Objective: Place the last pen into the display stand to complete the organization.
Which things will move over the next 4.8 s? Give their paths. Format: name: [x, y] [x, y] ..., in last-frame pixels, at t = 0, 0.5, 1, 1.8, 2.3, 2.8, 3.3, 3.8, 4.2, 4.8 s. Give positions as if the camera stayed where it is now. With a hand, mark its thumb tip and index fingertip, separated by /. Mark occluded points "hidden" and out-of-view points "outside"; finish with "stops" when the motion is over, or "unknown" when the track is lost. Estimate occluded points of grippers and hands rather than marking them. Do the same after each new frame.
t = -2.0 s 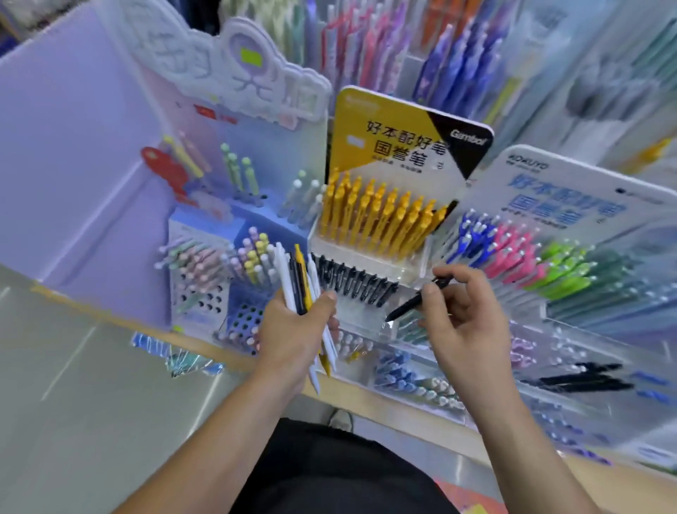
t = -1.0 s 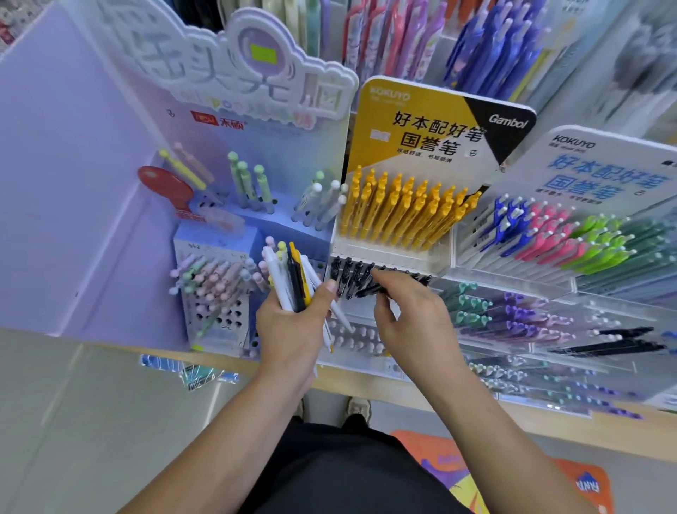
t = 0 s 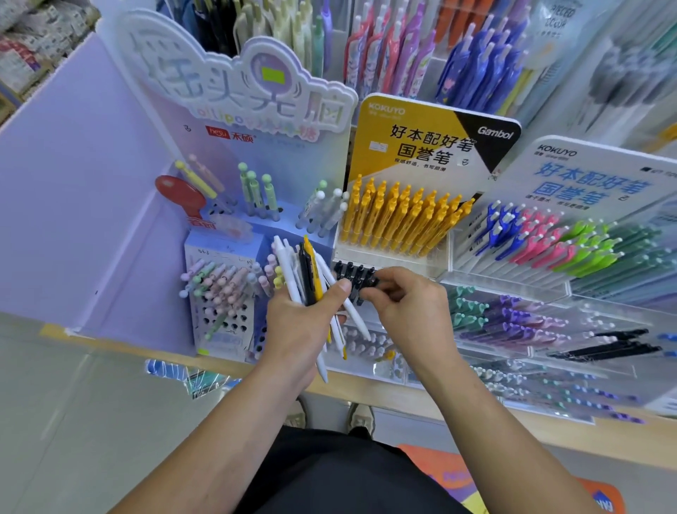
bunch of pens: [306, 282] [366, 294] [386, 339] [357, 326] [317, 315] [315, 315] [322, 309] [351, 261] [365, 243] [369, 237]
white pen: [349, 305] [419, 317] [458, 372] [424, 354] [399, 356] [397, 362] [391, 356] hidden hidden hidden
yellow pen: hidden hidden hidden [388, 349] [366, 341] [364, 342] [370, 340] [427, 309] [474, 233] [458, 228]
left hand: [342, 283]/[335, 290] [404, 317]/[396, 303] [403, 354]/[394, 346] [379, 342]/[377, 339] [349, 332]/[349, 327] [348, 335]/[343, 328] [355, 331]/[349, 323] [394, 282]/[381, 269] [404, 263]/[394, 254] [410, 248]/[401, 241]
right hand: [368, 286]/[375, 280] [421, 297]/[426, 295] [465, 362]/[472, 364] [426, 356]/[425, 344] [403, 358]/[398, 348] [406, 368]/[397, 353] [393, 360]/[394, 342] [418, 298]/[420, 279] [490, 228]/[505, 207] [472, 224]/[476, 200]

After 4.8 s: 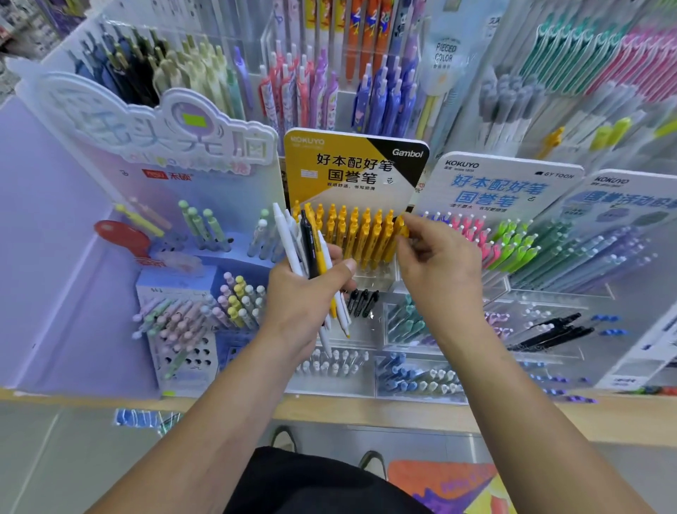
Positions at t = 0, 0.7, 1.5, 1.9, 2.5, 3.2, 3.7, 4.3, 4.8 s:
bunch of pens: [310, 258] [316, 273] [305, 332] [311, 344] [307, 353] [327, 323] [322, 280] [322, 275] [331, 280]
white pen: hidden [342, 293] [418, 352] [391, 373] [361, 373] hidden hidden hidden hidden
yellow pen: hidden hidden hidden hidden [333, 386] [368, 375] [424, 244] [397, 250] [395, 255]
yellow pen: hidden hidden hidden hidden hidden [343, 319] [337, 278] [337, 277] [345, 281]
black pen: hidden hidden hidden hidden hidden [322, 319] [317, 278] [318, 271] [327, 274]
left hand: [349, 264]/[341, 258] [358, 280]/[353, 272] [334, 331]/[330, 333] [338, 349]/[331, 346] [338, 357]/[333, 354] [365, 336]/[359, 322] [360, 288]/[355, 279] [356, 280]/[355, 275] [366, 289]/[364, 287]
right hand: [402, 235]/[403, 213] [350, 324]/[359, 286] [433, 357]/[428, 347] [402, 376]/[395, 362] [374, 389]/[367, 366] [364, 357]/[362, 341] [423, 244]/[422, 244] [395, 251]/[401, 269] [390, 256]/[402, 271]

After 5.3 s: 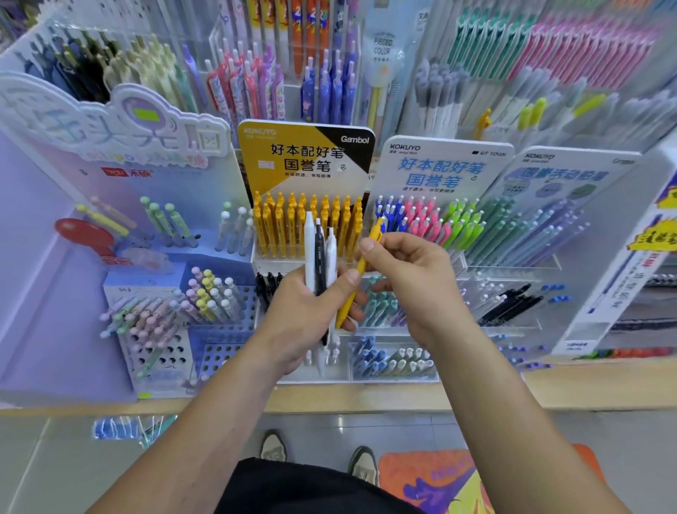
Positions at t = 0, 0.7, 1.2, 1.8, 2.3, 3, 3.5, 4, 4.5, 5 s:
bunch of pens: [320, 263] [269, 266] [275, 262] [284, 266] [311, 282] [277, 331] [282, 336] [277, 339] [296, 339] [314, 335]
yellow pen: [359, 273] [348, 226] [350, 232] [347, 240] [355, 240] stops
white pen: hidden hidden hidden hidden [334, 287] [362, 343] [352, 350] [350, 358] [340, 353] hidden
black pen: [320, 263] [269, 267] [273, 259] [280, 262] [312, 278] [279, 329] [282, 335] [276, 338] [296, 337] [314, 334]
left hand: [352, 274]/[355, 280] [293, 267]/[299, 277] [304, 259]/[310, 268] [311, 264]/[319, 271] [342, 293]/[348, 301] [301, 328]/[303, 345] [311, 333]/[313, 342] [307, 334]/[312, 346] [330, 338]/[328, 362] [345, 339]/[345, 354]
right hand: [366, 245]/[366, 252] [360, 203]/[363, 209] [348, 208]/[352, 209] [337, 221]/[357, 220] [337, 259]/[341, 265] [372, 339]/[366, 330] [356, 347]/[350, 337] [352, 363]/[344, 351] [348, 356]/[343, 347] [354, 330]/[346, 326]

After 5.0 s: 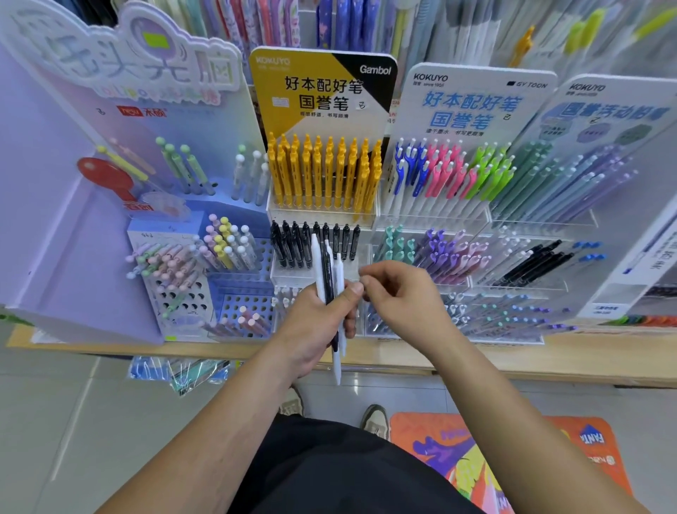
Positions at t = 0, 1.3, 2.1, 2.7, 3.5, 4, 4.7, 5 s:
bunch of pens: [328, 282] [333, 281] [304, 283] [300, 294] [294, 293] [319, 296] [280, 316] [240, 321]
white pen: hidden hidden hidden hidden hidden [318, 281] [298, 253] [293, 282]
black pen: [328, 281] [335, 282] [310, 280] [305, 289] [299, 291] [326, 296] [270, 309] [246, 314]
left hand: [359, 287]/[358, 301] [361, 279]/[370, 299] [330, 274]/[318, 298] [325, 284]/[315, 308] [324, 286]/[312, 309] [348, 293]/[334, 314] [288, 315]/[291, 337] [256, 311]/[262, 331]
right hand: [367, 278]/[360, 274] [378, 262]/[375, 277] [370, 283]/[373, 273] [366, 289]/[368, 279] [365, 291]/[364, 292] [323, 258]/[322, 254] [311, 228]/[307, 231] [310, 265]/[307, 267]

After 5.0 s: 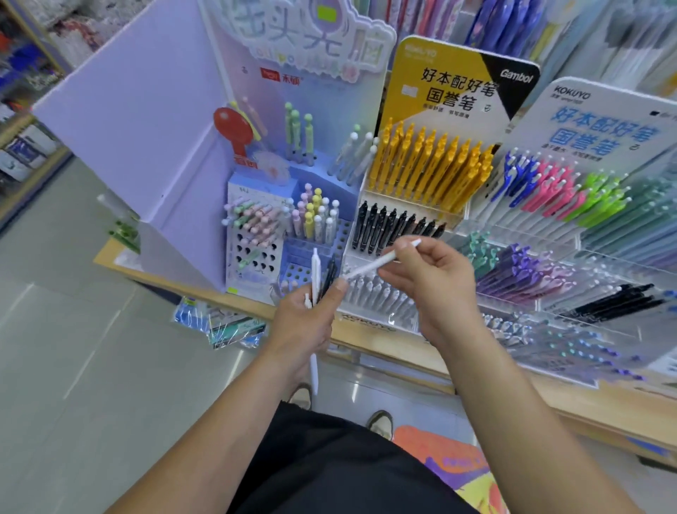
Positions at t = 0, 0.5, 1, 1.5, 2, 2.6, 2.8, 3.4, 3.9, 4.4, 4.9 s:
bunch of pens: [322, 285] [315, 268] [288, 266] [281, 269] [288, 272] [334, 279] hidden hidden hidden hidden hidden
white pen: [381, 261] [342, 291] [348, 290] [342, 298] [337, 296] hidden hidden hidden hidden hidden hidden
black pen: [329, 280] [324, 267] [294, 264] [287, 268] [296, 269] [353, 288] [370, 283] [357, 291] [384, 256] [404, 237] [394, 234]
white pen: hidden hidden [284, 258] [276, 262] [286, 264] [336, 274] [295, 262] [305, 273] [302, 256] [324, 239] [341, 242]
white pen: hidden hidden hidden hidden hidden hidden [274, 325] [293, 283] [296, 269] [316, 253] [327, 249]
left hand: [341, 278]/[337, 300] [339, 273]/[336, 284] [310, 265]/[299, 283] [302, 263]/[291, 286] [310, 269]/[303, 289] [344, 280]/[339, 304] [305, 255]/[309, 284] [316, 264]/[318, 284] [318, 253]/[318, 267] [344, 241]/[346, 246] [354, 245]/[349, 241]
right hand: [401, 248]/[397, 250] [331, 291]/[333, 283] [352, 293]/[349, 283] [343, 299]/[344, 298] [336, 294]/[343, 295] [365, 272]/[359, 283] [390, 275]/[389, 279] [367, 285]/[367, 285] [403, 243]/[402, 241] [419, 233]/[421, 228] [396, 227]/[404, 226]

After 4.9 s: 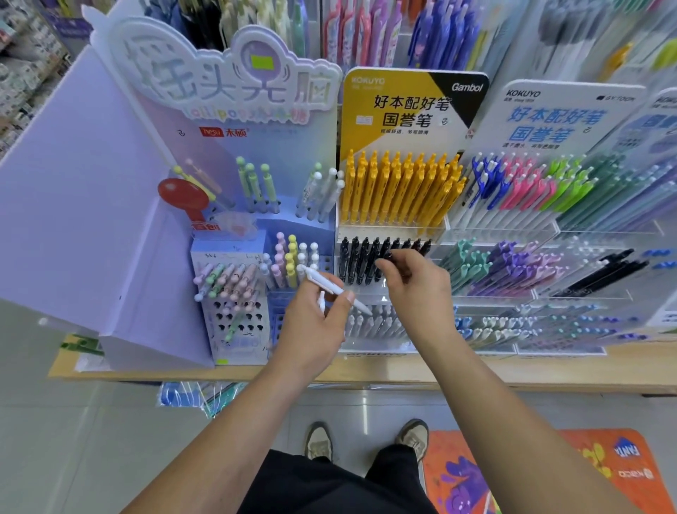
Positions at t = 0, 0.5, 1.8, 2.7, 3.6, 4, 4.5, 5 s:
white pen: [334, 289] [345, 302] [385, 335] [375, 325] [385, 328] [372, 339] [366, 332] [374, 323]
white pen: [322, 301] [327, 309] [340, 323] [344, 321] [357, 331] [342, 332] hidden hidden
left hand: [348, 288]/[342, 286] [359, 305]/[354, 301] [344, 323]/[348, 306] [345, 325]/[349, 315] [360, 340]/[363, 330] [337, 339]/[339, 321] [361, 329]/[359, 325] [349, 324]/[348, 324]
right hand: [384, 257]/[390, 252] [383, 276]/[387, 271] [385, 333]/[385, 321] [378, 328]/[374, 318] [388, 333]/[385, 325] [377, 341]/[373, 331] [367, 332]/[370, 335] [376, 321]/[376, 323]

